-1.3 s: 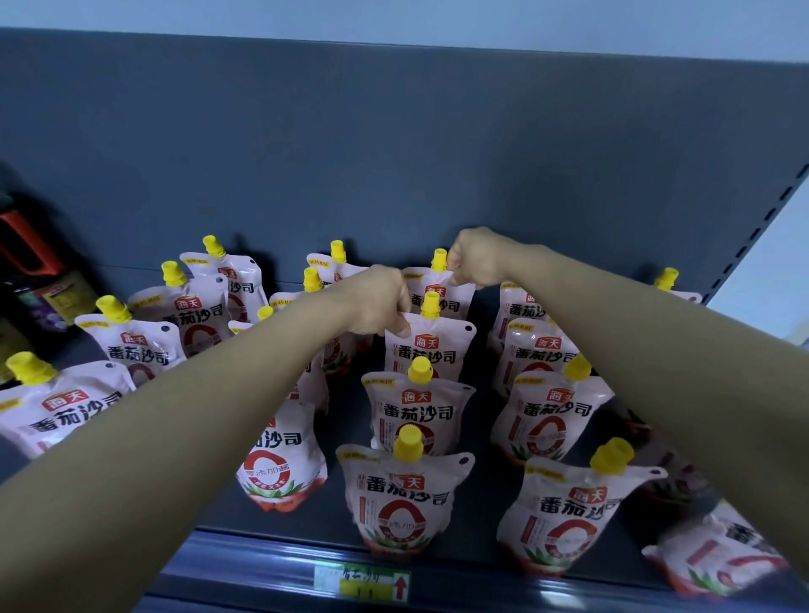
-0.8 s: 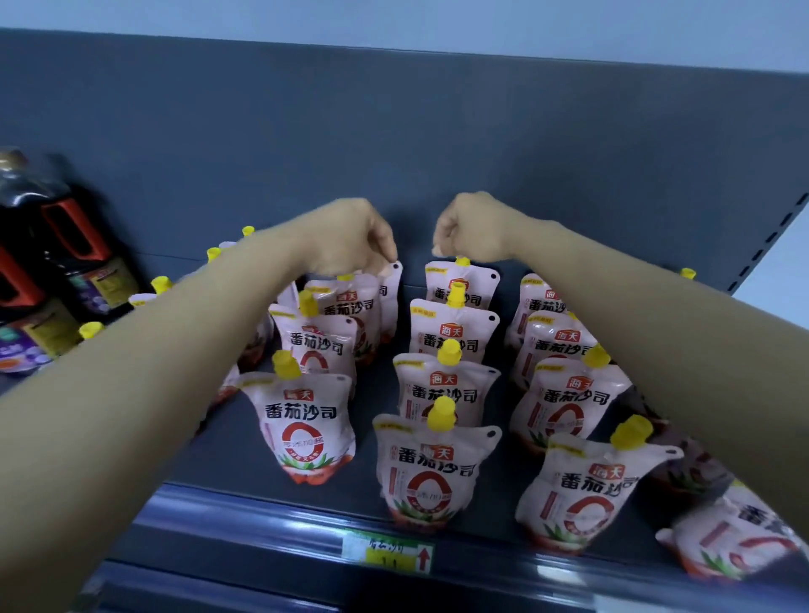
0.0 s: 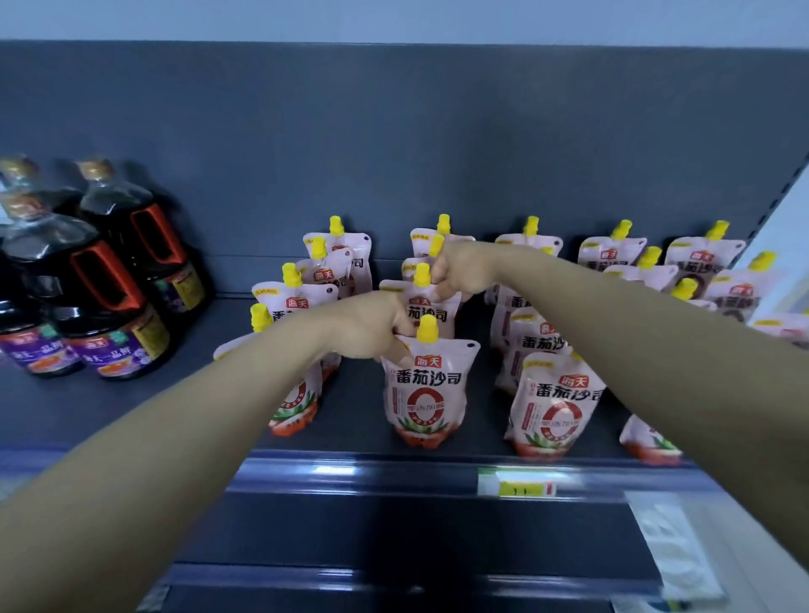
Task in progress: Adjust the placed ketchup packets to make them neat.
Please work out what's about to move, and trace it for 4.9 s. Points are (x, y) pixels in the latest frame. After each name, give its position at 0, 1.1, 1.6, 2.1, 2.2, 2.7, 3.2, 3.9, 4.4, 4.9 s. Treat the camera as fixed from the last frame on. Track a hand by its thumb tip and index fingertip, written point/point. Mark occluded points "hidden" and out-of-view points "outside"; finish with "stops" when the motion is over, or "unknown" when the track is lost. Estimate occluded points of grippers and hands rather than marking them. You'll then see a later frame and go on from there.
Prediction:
pink ketchup pouch with yellow cap: (421, 274) (421, 274) (433, 280) (429, 293) (428, 293) (427, 288) (429, 287) (415, 295) stops
pink ketchup pouch with yellow cap: (436, 249) (436, 249) (445, 252) (431, 256) (428, 257) (425, 256) (417, 260) stops
pink ketchup pouch with yellow cap: (298, 316) (298, 316) (298, 316) (298, 316) (298, 316) (298, 316) (298, 316) (298, 316) (293, 317) (280, 318)
left hand: (411, 363)/(384, 351) (393, 276)/(395, 277) (419, 274)/(408, 275) (410, 280)/(403, 287) (410, 280)/(397, 287) (405, 281)/(390, 276) (408, 284)/(400, 287) (349, 232)/(360, 225) (251, 365)/(228, 365) (260, 378)/(254, 378)
right hand: (436, 295)/(437, 293) (469, 250)/(456, 247) (447, 231)/(462, 232) (446, 241)/(444, 239) (442, 241)/(437, 238) (444, 240)/(441, 242) (451, 219)/(446, 223) (399, 219)/(391, 222) (308, 293)/(318, 293) (311, 293)/(308, 292)

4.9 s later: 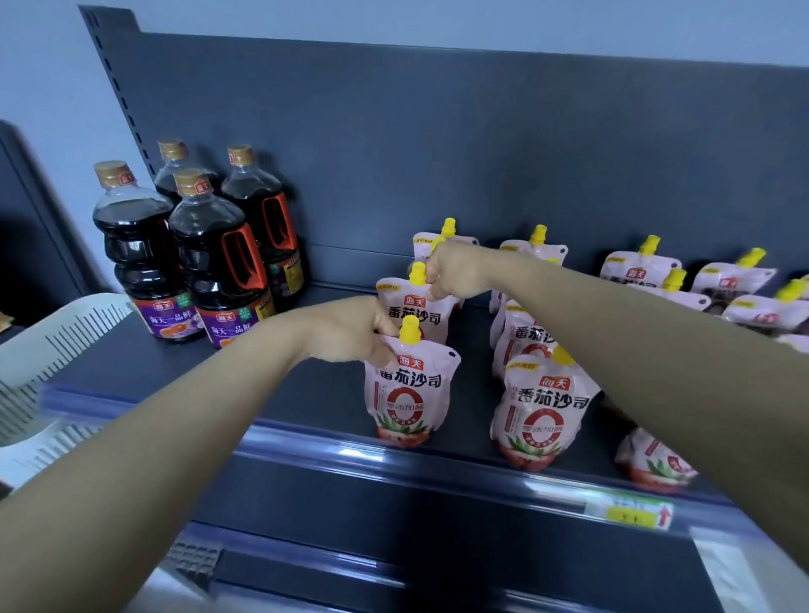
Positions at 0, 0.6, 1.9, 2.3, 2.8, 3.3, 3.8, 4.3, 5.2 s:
pink ketchup pouch with yellow cap: (487, 281) (487, 281) (423, 277) (420, 275) (429, 274) (424, 279) (428, 275) (427, 280) (423, 281)
left hand: (395, 369)/(384, 368) (383, 288)/(380, 268) (418, 275)/(422, 276) (415, 280)/(407, 284) (418, 274)/(407, 279) (412, 279)/(409, 284) (417, 296)/(410, 298) (413, 302)/(401, 307) (404, 343)/(408, 339)
right hand: (434, 293)/(432, 291) (464, 242)/(456, 243) (454, 248)/(465, 246) (441, 242)/(453, 237) (470, 220)/(463, 217) (471, 221)/(462, 221) (454, 266)/(443, 257) (446, 270)/(442, 274) (472, 251)/(472, 260)

